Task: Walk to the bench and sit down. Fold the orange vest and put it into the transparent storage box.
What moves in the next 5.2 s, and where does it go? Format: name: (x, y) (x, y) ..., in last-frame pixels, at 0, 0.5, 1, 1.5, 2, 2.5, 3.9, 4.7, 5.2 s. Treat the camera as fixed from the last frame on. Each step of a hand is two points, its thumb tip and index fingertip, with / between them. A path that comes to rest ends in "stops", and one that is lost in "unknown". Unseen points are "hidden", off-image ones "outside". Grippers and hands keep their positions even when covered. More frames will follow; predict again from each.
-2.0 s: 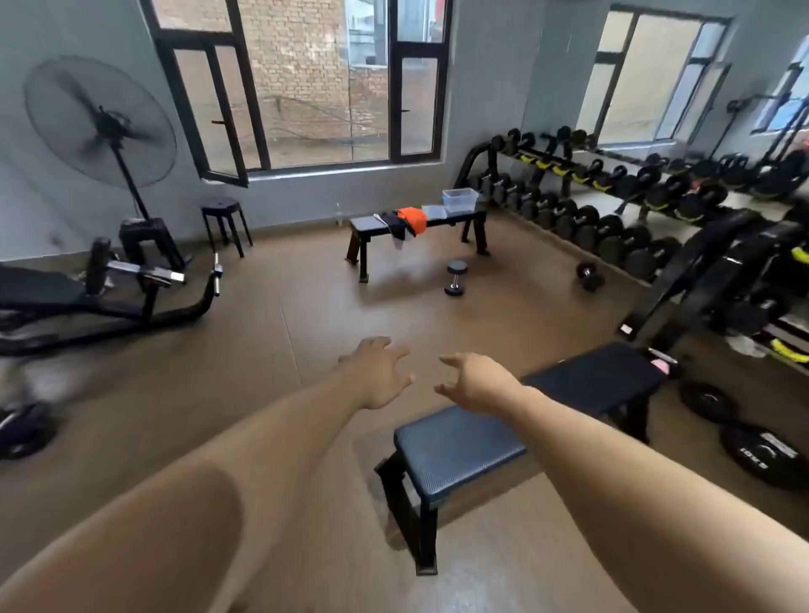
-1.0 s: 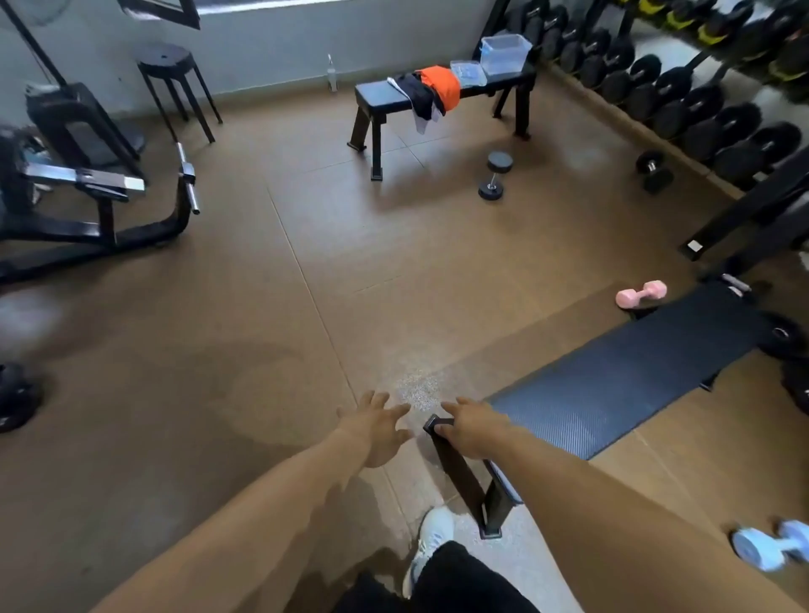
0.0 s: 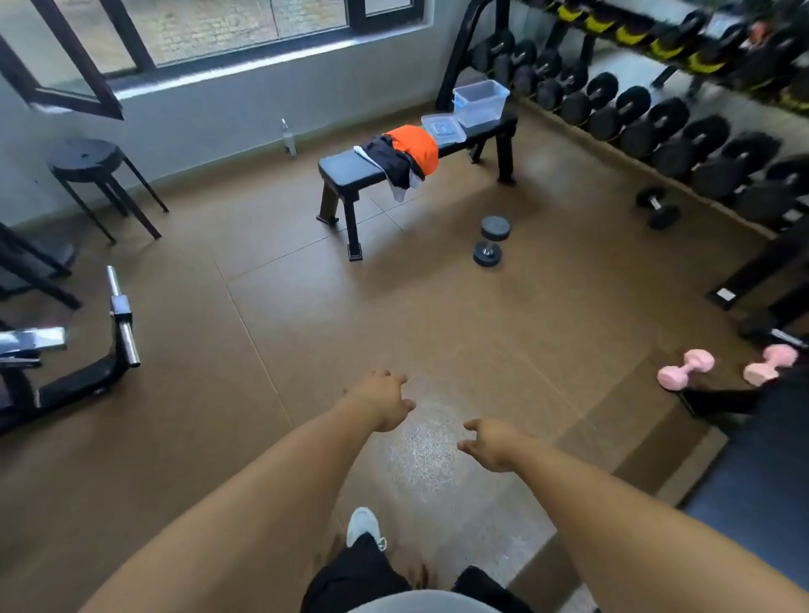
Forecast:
left hand: (413, 399)/(403, 374) (448, 285)/(442, 277) (510, 210)/(504, 203) (503, 149)/(498, 148) (502, 113)/(496, 116) (500, 79)/(491, 84) (406, 138)/(395, 138) (403, 145)/(396, 144) (407, 140)/(406, 141)
right hand: (458, 440)/(469, 421) (468, 326)/(475, 322) (527, 241)/(526, 243) (525, 167)/(526, 171) (520, 124)/(522, 129) (507, 80)/(503, 84) (405, 137)/(400, 133) (419, 130)/(416, 129) (434, 134)/(433, 135)

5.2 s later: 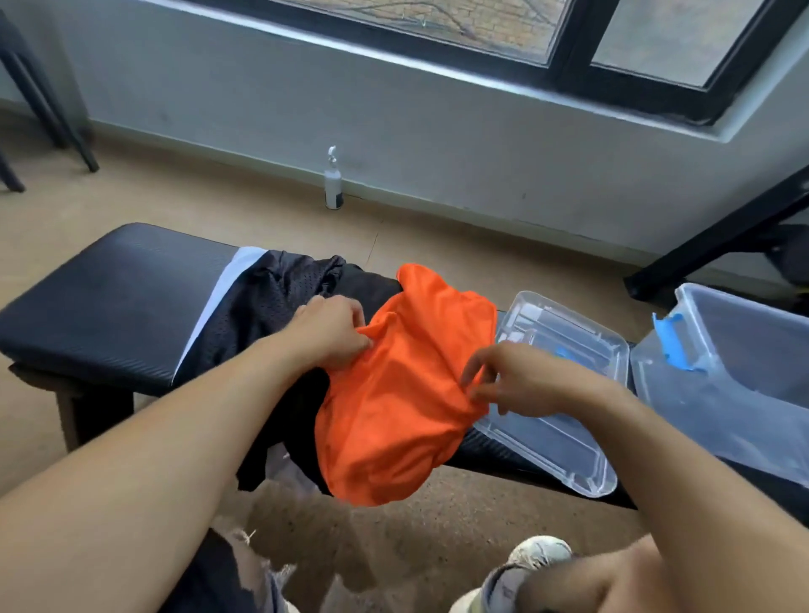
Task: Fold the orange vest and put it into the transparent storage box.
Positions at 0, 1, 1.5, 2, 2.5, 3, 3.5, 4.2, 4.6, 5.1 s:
orange vest: (402, 383) (403, 362) (390, 392) (397, 372) (449, 364) (425, 387) (442, 371) (430, 393) (411, 369) (390, 374)
left hand: (366, 335)/(358, 337) (378, 278)/(363, 252) (399, 321)/(396, 263) (361, 257)/(345, 233) (346, 303)/(347, 298) (374, 277)/(362, 286) (377, 311)/(368, 311) (441, 354)/(423, 289) (357, 247)/(353, 258) (330, 256)/(327, 259)
right hand: (476, 388)/(467, 388) (456, 276)/(443, 250) (408, 280)/(408, 305) (456, 298)/(438, 301) (512, 282)/(499, 285) (409, 366)/(414, 318) (506, 258)/(501, 276) (433, 319)/(454, 314) (442, 368)/(445, 340) (430, 414)/(413, 377)

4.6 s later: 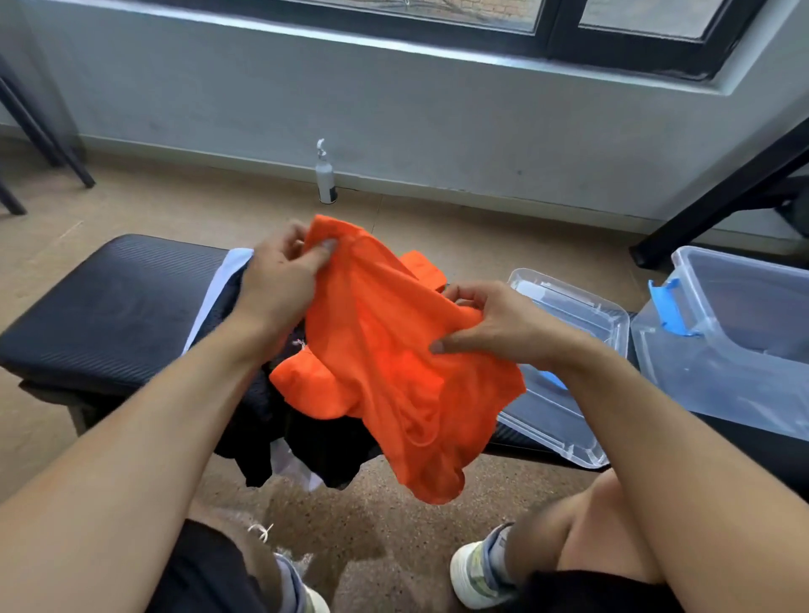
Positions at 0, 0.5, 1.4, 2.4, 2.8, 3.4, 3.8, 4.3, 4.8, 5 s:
orange vest: (398, 358) (382, 364) (403, 358) (696, 202) (445, 319) (435, 402) (444, 410) (417, 376) (414, 392) (413, 393)
left hand: (336, 239)/(333, 251) (313, 251)/(311, 254) (335, 251)/(339, 249) unknown
right hand: (432, 354)/(434, 326) (425, 400)/(407, 365) (484, 279)/(494, 270) unknown

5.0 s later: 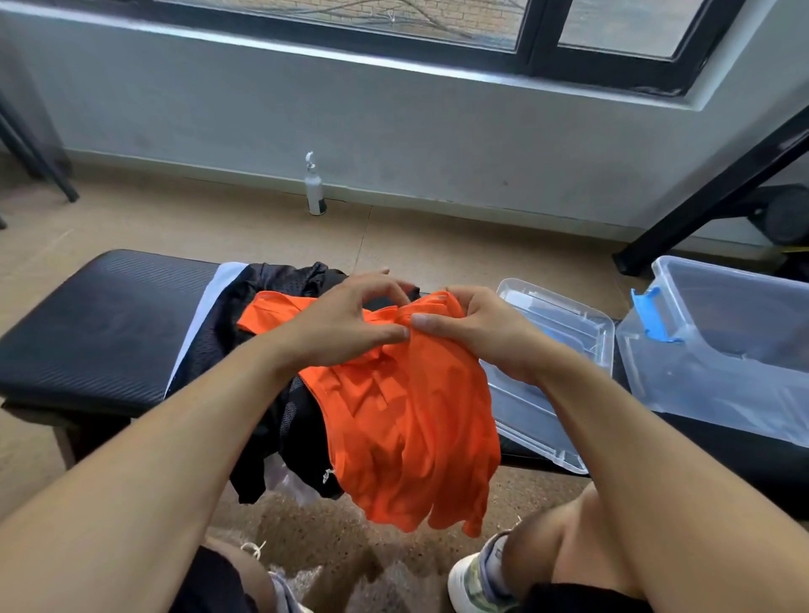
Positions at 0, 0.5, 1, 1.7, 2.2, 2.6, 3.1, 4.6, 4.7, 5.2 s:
orange vest: (407, 404) (392, 383) (416, 371) (420, 389) (407, 393) (399, 379) (400, 395) (403, 405) stops
left hand: (408, 332)/(413, 313) (327, 256)/(330, 260) (311, 248)/(307, 259) (363, 322)/(330, 316) (322, 322)/(325, 313) (337, 234)/(328, 235) (367, 280)/(361, 314) (403, 331)/(398, 286) (406, 325)/(398, 285) (406, 328)/(400, 325)
right hand: (414, 318)/(413, 315) (445, 341)/(438, 344) (509, 302)/(491, 291) (526, 388)/(539, 381) (479, 373)/(458, 351) (424, 332)/(423, 313) (399, 323)/(401, 306) (391, 343)/(407, 316) (394, 330)/(413, 310) (384, 356)/(407, 308)

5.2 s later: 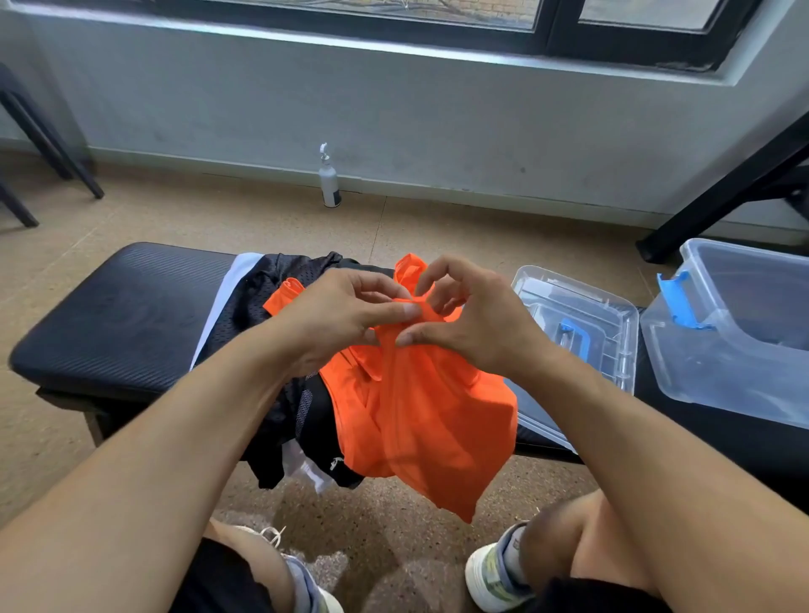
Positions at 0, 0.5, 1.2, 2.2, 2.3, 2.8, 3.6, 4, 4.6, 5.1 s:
orange vest: (417, 392) (398, 398) (376, 381) (445, 290) (460, 307) (486, 380) (465, 211) (515, 52) (466, 374) (435, 422)
left hand: (419, 314)/(414, 312) (329, 291)/(324, 282) (286, 250)/(289, 239) outside outside (322, 157)/(339, 153) outside outside (310, 415)/(329, 412) (282, 469)/(293, 456)
right hand: (398, 342)/(420, 294) (442, 374)/(427, 375) (457, 299)/(472, 306) (700, 142)/(763, 123) (781, 204)/(799, 133) (642, 199)/(671, 177) outside outside (592, 444)/(605, 427) (591, 495)/(573, 472)

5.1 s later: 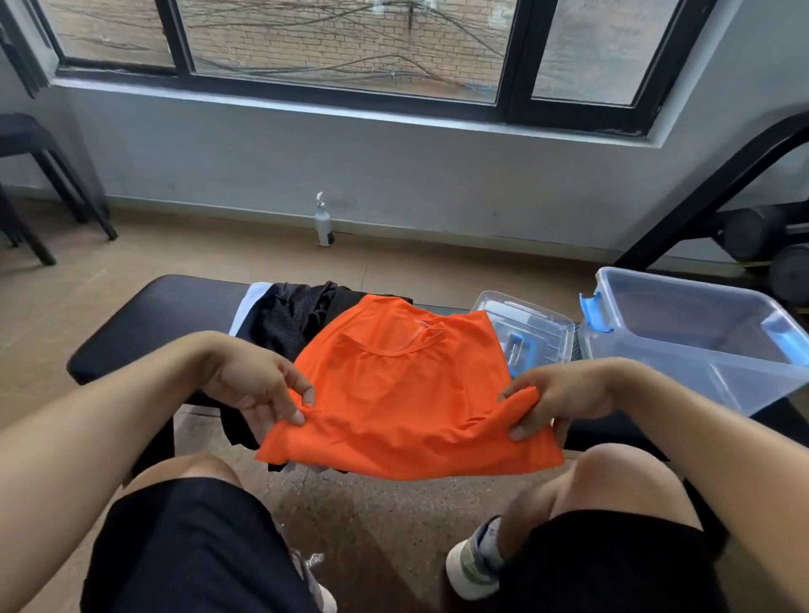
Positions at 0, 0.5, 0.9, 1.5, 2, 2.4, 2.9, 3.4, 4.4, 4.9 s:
orange vest: (407, 394) (408, 348) (412, 353) (460, 345) (412, 358) (398, 363) (389, 348) (388, 359) (402, 363) (389, 325)
left hand: (296, 429)/(303, 421) (343, 282)/(343, 285) (367, 293)/(359, 276) (410, 329)/(409, 304) (389, 288)/(396, 305) (383, 319)/(374, 307) (384, 307)/(386, 284) (372, 361)/(343, 348) (367, 363)/(347, 361) (361, 284)/(353, 274)
right hand: (517, 442)/(509, 431) (481, 308)/(478, 302) (474, 317)/(494, 329) (502, 307)/(501, 296) (418, 307)/(424, 283) (388, 356)/(383, 337) (359, 368)/(364, 366) (389, 323)/(400, 296) (410, 320)/(416, 305) (435, 330)/(435, 296)

